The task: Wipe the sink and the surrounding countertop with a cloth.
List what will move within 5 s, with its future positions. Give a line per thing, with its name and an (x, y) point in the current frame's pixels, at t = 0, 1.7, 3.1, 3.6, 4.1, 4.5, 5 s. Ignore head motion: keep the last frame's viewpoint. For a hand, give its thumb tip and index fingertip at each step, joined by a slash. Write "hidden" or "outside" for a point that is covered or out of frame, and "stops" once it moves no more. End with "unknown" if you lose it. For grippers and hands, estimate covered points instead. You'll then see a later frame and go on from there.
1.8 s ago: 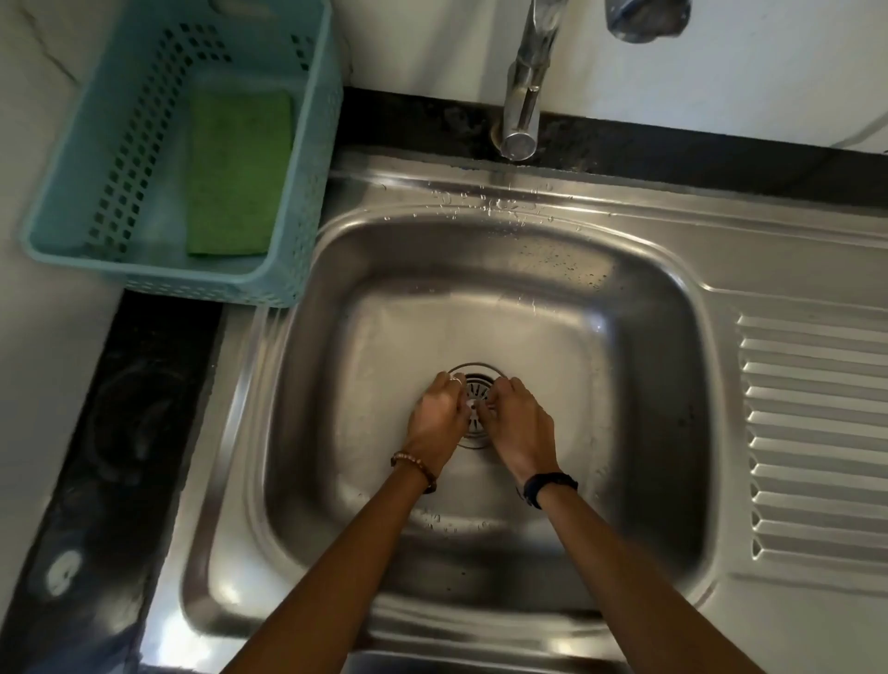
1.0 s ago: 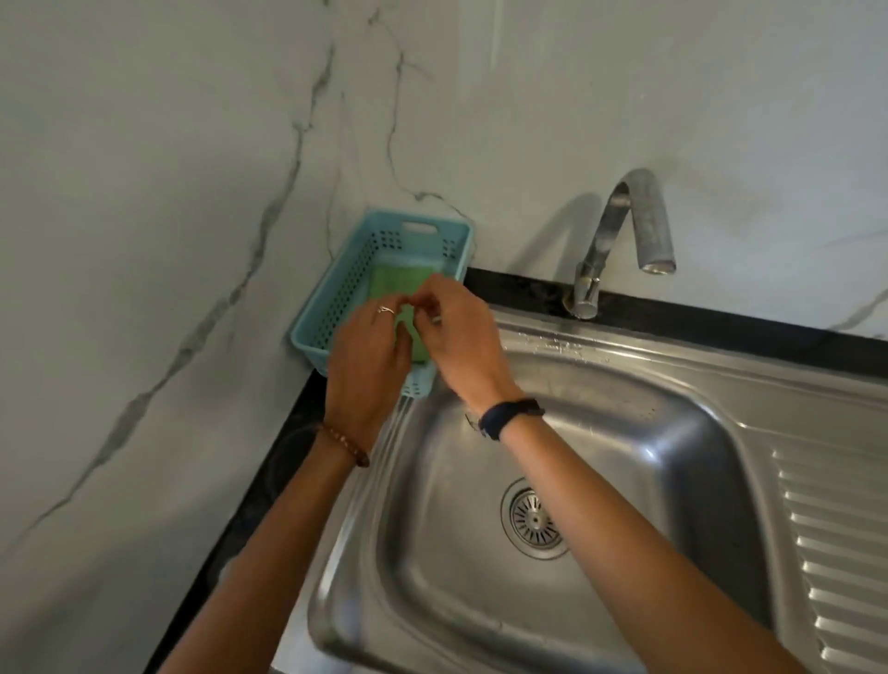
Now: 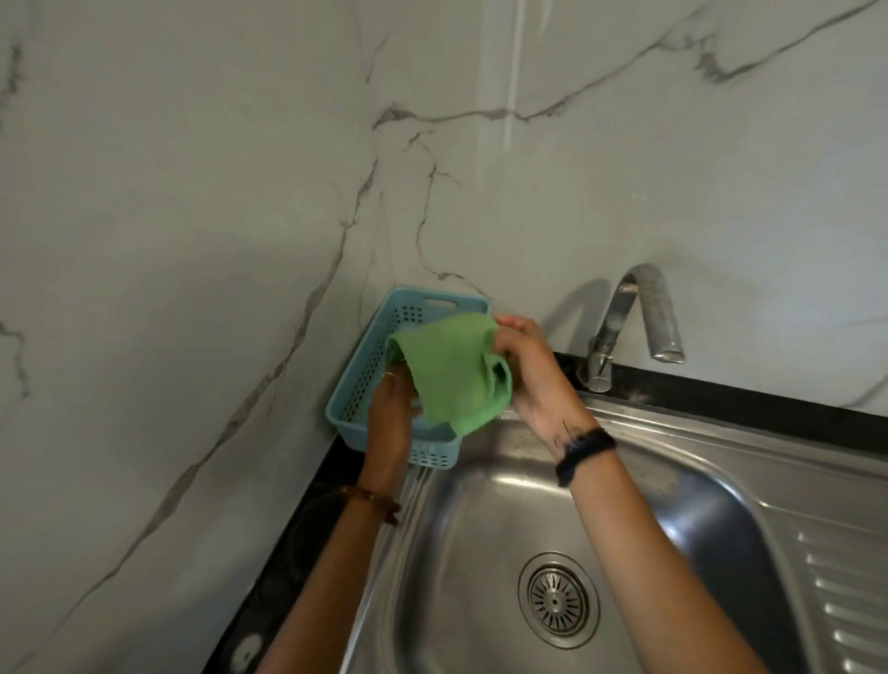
green cleaning cloth: (452, 368) (558, 484) (590, 436) (601, 453) (590, 436) (705, 488) (603, 448)
left hand: (399, 370)/(419, 361) (462, 446)/(443, 418) (482, 441)/(477, 383) (502, 463)/(499, 388) (495, 462)/(495, 384) (484, 450)/(500, 384) (487, 465)/(502, 386)
right hand: (486, 343)/(490, 324) (584, 483)/(568, 477) (546, 445)/(546, 405) (563, 444)/(572, 407) (556, 436)/(550, 396) (657, 459)/(671, 426) (583, 444)/(581, 411)

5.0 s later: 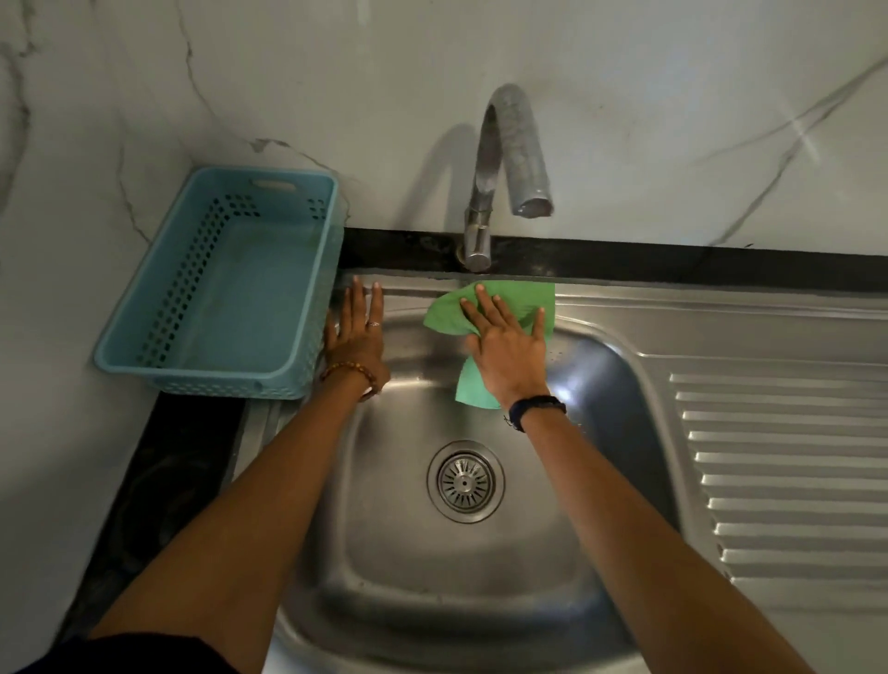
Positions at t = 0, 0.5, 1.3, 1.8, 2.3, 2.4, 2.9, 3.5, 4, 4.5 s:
green cleaning cloth: (493, 331) (661, 360) (718, 358) (661, 349) (714, 352) (749, 350) (779, 381) (887, 364) outside outside
left hand: (372, 375)/(371, 283) (426, 369)/(456, 306) (583, 336)/(589, 285) (579, 328)/(568, 313) (585, 327)/(590, 283) (587, 335)/(594, 284) (753, 416)/(692, 344) (880, 398)/(821, 346) outside/(874, 365) outside/(872, 364)
right hand: (469, 332)/(465, 296) (700, 324)/(669, 324) (689, 349)/(717, 304) (627, 340)/(633, 299) (695, 347)/(679, 313) (729, 347)/(711, 313) (754, 378)/(741, 339) (868, 353)/(853, 318) outside outside

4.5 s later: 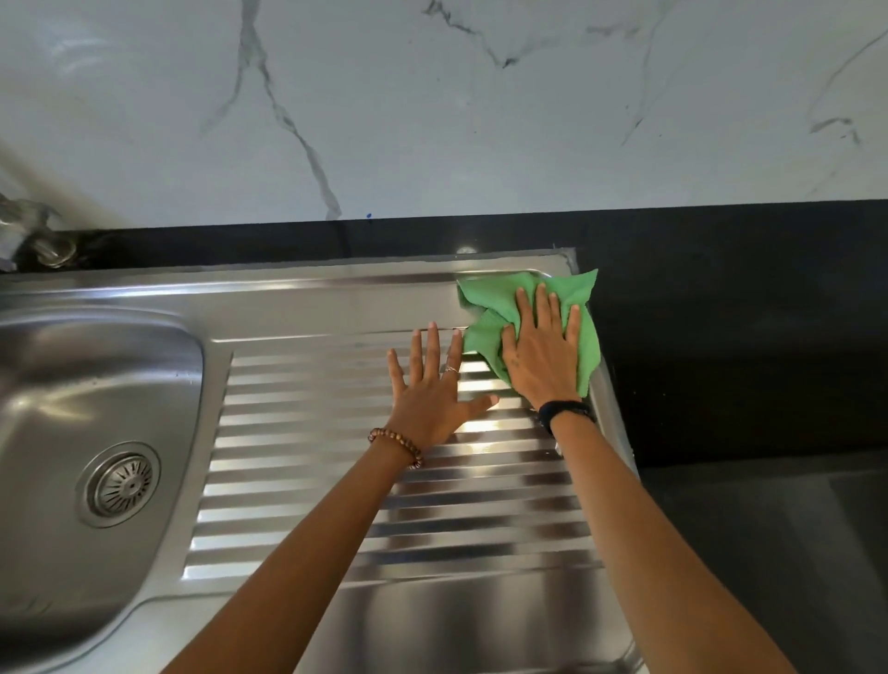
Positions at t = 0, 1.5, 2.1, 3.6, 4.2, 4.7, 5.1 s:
green cleaning cloth: (533, 327) (269, 360) (258, 385) (413, 403) (248, 417) (507, 406) (543, 431)
left hand: (494, 393)/(457, 327) (292, 451)/(202, 404) (283, 452)/(210, 410) (323, 477)/(279, 422) (232, 509)/(205, 456) (444, 505)/(426, 438) (385, 499)/(364, 439)
right hand: (509, 323)/(523, 286) (241, 369)/(246, 333) (231, 398)/(214, 369) (370, 405)/(386, 364) (215, 435)/(206, 401) (479, 407)/(477, 362) (519, 426)/(533, 383)

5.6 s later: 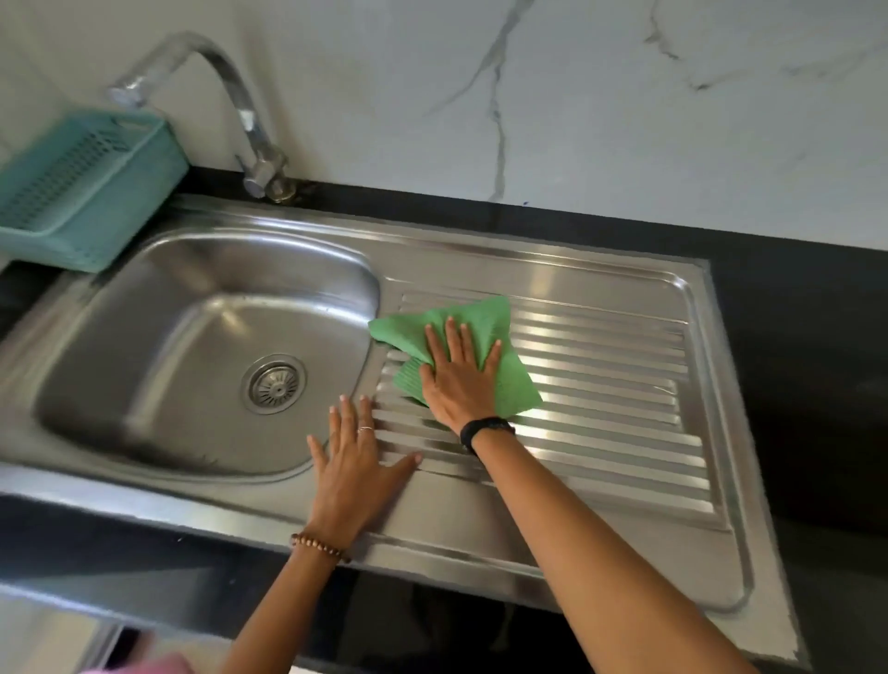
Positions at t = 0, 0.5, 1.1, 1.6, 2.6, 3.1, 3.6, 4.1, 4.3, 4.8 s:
green cleaning cloth: (458, 354) (406, 359) (637, 397) (669, 418) (407, 398) (632, 440) (609, 461) (393, 405) (397, 413) (612, 461)
left hand: (419, 445)/(357, 387) (417, 448)/(357, 394) (611, 502)/(565, 405) (563, 498)/(522, 403) (427, 495)/(341, 410) (593, 515)/(560, 424) (487, 491)/(452, 422) (408, 482)/(341, 429) (409, 488)/(352, 433) (551, 536)/(543, 464)
right hand: (425, 360)/(431, 322) (383, 374)/(368, 341) (612, 399)/(614, 356) (635, 412)/(664, 377) (381, 420)/(379, 374) (604, 436)/(615, 393) (563, 445)/(602, 415) (356, 428)/(355, 383) (367, 445)/(358, 400) (583, 464)/(589, 417)

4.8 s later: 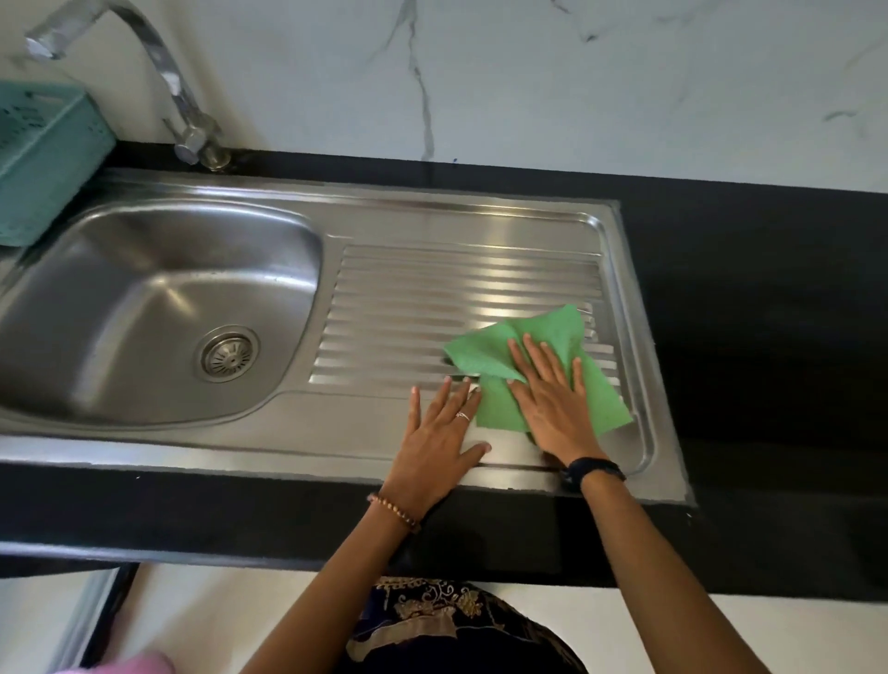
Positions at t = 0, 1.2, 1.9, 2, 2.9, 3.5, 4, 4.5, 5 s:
green cleaning cloth: (537, 370) (313, 380) (601, 396) (605, 405) (360, 415) (282, 398) (185, 418) (226, 412) (22, 423)
left hand: (487, 435)/(477, 377) (297, 432)/(270, 400) (495, 479)/(474, 409) (490, 491)/(469, 411) (263, 472)/(242, 392) (176, 459)/(195, 398) (77, 440)/(113, 393) (51, 428)/(73, 394) outside
right hand: (513, 376)/(516, 336) (290, 407)/(279, 365) (583, 415)/(587, 369) (591, 427)/(598, 386) (333, 451)/(331, 401) (260, 431)/(250, 390) (156, 441)/(138, 416) (220, 451)/(190, 423) (44, 426)/(57, 413)

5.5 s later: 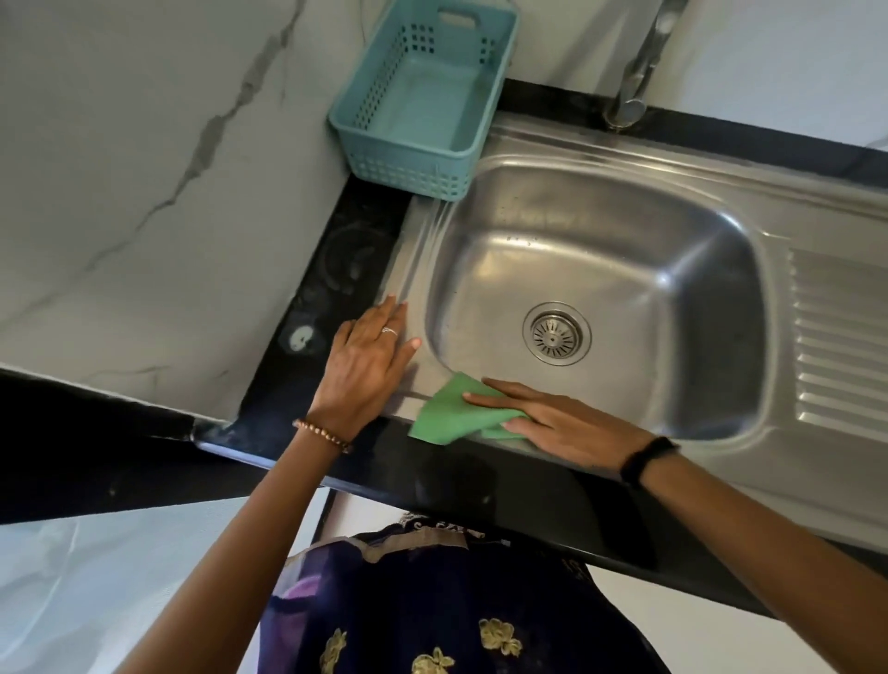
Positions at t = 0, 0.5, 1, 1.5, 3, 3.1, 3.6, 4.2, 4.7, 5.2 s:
green cleaning cloth: (462, 411) (496, 410) (424, 276) (445, 307) (474, 379) (468, 376) (653, 439) (683, 434) (702, 421) (739, 344)
left hand: (414, 343)/(400, 305) (425, 333)/(406, 291) (442, 323)/(414, 263) (480, 275)/(460, 228) (478, 397)/(453, 299) (478, 397)/(453, 298) (513, 399)/(496, 362) (616, 438)/(599, 405) (662, 445)/(632, 417) (772, 420)/(731, 420)
right hand: (500, 419)/(465, 393) (511, 420)/(482, 388) (421, 254)/(429, 253) (437, 315)/(423, 311) (455, 346)/(456, 326) (444, 361)/(445, 363) (611, 410)/(623, 414) (647, 417)/(649, 418) (669, 425)/(669, 420) (713, 382)/(717, 380)

